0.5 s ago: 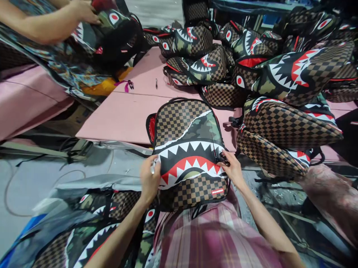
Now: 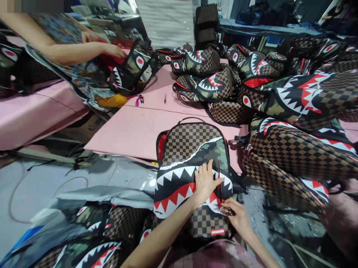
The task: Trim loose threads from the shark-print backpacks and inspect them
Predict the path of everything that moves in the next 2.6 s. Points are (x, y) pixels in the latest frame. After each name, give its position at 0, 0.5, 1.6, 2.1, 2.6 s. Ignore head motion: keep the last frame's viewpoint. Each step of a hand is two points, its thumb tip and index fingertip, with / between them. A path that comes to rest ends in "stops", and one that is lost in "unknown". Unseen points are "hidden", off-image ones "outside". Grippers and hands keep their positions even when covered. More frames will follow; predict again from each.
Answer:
checkered shark-print backpack: (193, 179) (190, 177) (180, 185) (191, 184) (191, 195)
left hand: (220, 175)/(211, 160) (207, 177)/(207, 161) (203, 194)/(211, 183) (196, 162)/(196, 153) (154, 145)/(168, 153)
right hand: (227, 204)/(223, 204) (228, 153)/(227, 147) unknown

